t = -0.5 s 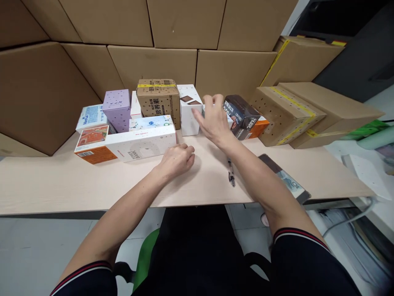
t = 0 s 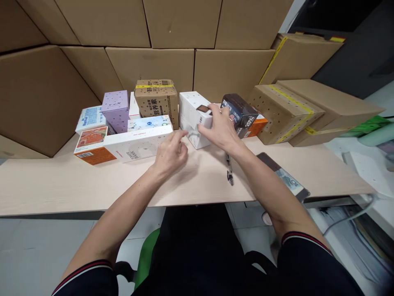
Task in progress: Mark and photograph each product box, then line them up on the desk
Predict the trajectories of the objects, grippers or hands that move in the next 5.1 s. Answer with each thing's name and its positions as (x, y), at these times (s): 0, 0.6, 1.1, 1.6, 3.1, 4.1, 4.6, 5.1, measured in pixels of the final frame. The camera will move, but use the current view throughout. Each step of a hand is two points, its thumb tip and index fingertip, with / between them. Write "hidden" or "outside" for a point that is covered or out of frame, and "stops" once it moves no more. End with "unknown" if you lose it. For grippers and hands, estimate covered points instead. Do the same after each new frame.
white Su-per Meal chocolate box: (196, 119) (207, 150) (211, 148) (211, 141) (204, 158) (208, 147) (209, 151) (210, 153)
black and clear pen: (229, 170) (229, 170) (229, 170) (229, 170) (229, 170) (229, 170) (229, 170) (250, 176)
left hand: (181, 145)/(187, 133) (183, 134)/(181, 119) (189, 137)/(186, 125) (186, 144)/(179, 115) (185, 140)/(180, 143) (192, 140)/(178, 136) (196, 146)/(187, 127) (198, 161)/(196, 135)
right hand: (199, 127)/(204, 109) (233, 141)/(235, 124) (237, 134)/(231, 127) (238, 146)/(237, 120) (229, 164)/(222, 142) (241, 150)/(243, 141) (230, 157)/(225, 152) (230, 156)/(224, 153)

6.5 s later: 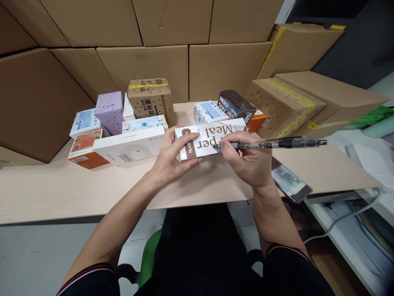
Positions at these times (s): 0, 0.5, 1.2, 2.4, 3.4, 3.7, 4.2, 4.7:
white Su-per Meal chocolate box: (211, 139) (210, 139) (213, 138) (213, 139) (196, 139) (195, 140) (196, 139) (212, 139)
black and clear pen: (271, 144) (273, 144) (233, 170) stops
smartphone in clear case: (288, 179) (288, 179) (288, 179) (317, 170) (225, 172) (224, 171) (225, 171) (281, 173)
right hand: (224, 142)/(221, 150) (224, 144)/(221, 151) (239, 160)/(231, 156) (344, 159)/(290, 147) (243, 155)/(207, 151) (239, 152)/(205, 151) (241, 152)/(204, 151) (300, 160)/(260, 151)

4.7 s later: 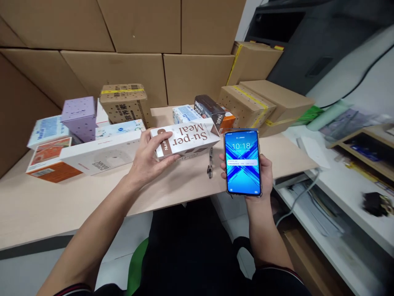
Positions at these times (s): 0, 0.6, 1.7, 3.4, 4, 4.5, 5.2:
white Su-per Meal chocolate box: (185, 139) (184, 140) (186, 140) (232, 94) (236, 96) stops
smartphone in clear case: (243, 163) (256, 156) (225, 151) (236, 161) stops
flat white power bank box: (101, 155) (101, 155) (101, 155) (111, 154) (166, 155) (171, 156) (179, 147)
left hand: (178, 157)/(171, 135) (177, 155)/(172, 134) (175, 157)/(173, 136) (145, 145)/(140, 135) (159, 145)/(161, 136) (151, 149)/(151, 149) (149, 137)/(149, 130)
right hand: (258, 152)/(230, 147) (268, 148)/(247, 145) (218, 158)/(222, 141) (228, 115)/(243, 95) (191, 157)/(180, 150) (193, 151)/(189, 145) (199, 154)/(195, 134)

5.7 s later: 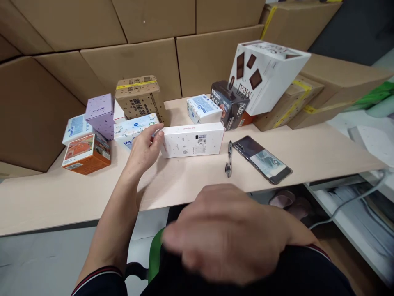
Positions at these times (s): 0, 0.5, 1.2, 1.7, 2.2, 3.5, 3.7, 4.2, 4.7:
black and clear pen: (229, 159) (229, 159) (229, 159) (229, 159) hidden (256, 143) (242, 162) (227, 163) (227, 163)
smartphone in clear case: (262, 160) (262, 160) (262, 160) (262, 160) (262, 160) (262, 160) (262, 160) (262, 160) (255, 154)
flat white power bank box: (192, 141) (194, 142) (193, 150) (196, 153) (196, 155) (196, 156) (192, 155) stops
left hand: (161, 133)/(162, 126) (164, 133)/(162, 125) (169, 151)/(170, 140) (178, 157)/(175, 142) (181, 160)/(176, 139) (180, 162)/(177, 142) (177, 160)/(174, 143) stops

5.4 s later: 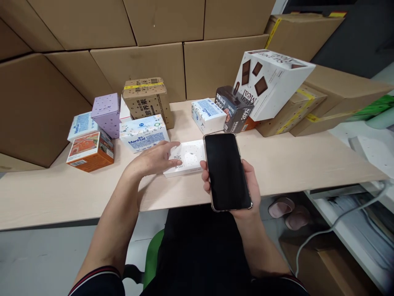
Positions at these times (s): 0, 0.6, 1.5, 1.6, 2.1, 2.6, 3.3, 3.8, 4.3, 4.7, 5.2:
smartphone in clear case: (227, 172) (221, 170) (230, 168) (242, 165) (272, 151) (276, 156) (282, 164) stops
flat white power bank box: (190, 158) (188, 158) (191, 158) (192, 157) (195, 156) (197, 156) (220, 111) (217, 95) stops
blue and white Manhua tissue pack: (143, 133) (143, 133) (143, 133) (143, 133) (143, 133) (143, 133) (143, 133) (145, 134) (185, 143) (190, 142) (191, 155)
left hand: (182, 161)/(179, 144) (181, 161)/(179, 145) (181, 161)/(179, 144) (181, 161)/(179, 145) (183, 164)/(180, 144) (180, 176)/(183, 146) (144, 115)/(148, 116) (136, 127)/(122, 123) (169, 133)/(165, 128) (161, 122)/(169, 136) (167, 127)/(168, 138)
right hand: (239, 157)/(209, 157) (233, 157)/(206, 156) (245, 155)/(216, 152) (259, 153)/(229, 149) (268, 159)/(274, 142) unknown

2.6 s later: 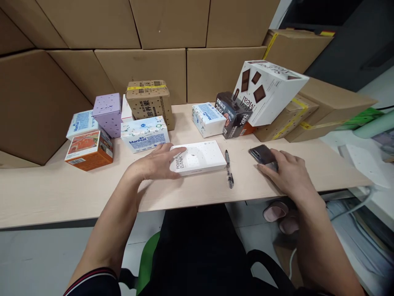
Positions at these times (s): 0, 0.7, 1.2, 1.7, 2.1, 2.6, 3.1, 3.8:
smartphone in clear case: (272, 159) (279, 167) stops
flat white power bank box: (197, 158) (222, 115) (218, 99) (222, 100) stops
blue and white Manhua tissue pack: (145, 135) (145, 135) (147, 134) (187, 145) (191, 144) (192, 156) (190, 153) (191, 148)
left hand: (180, 177)/(183, 147) (148, 116)/(151, 117) (137, 126)/(123, 122) (170, 134)/(166, 129) (164, 123)/(170, 137) (169, 129)/(169, 139) (167, 125)/(172, 144) (167, 124)/(171, 142)

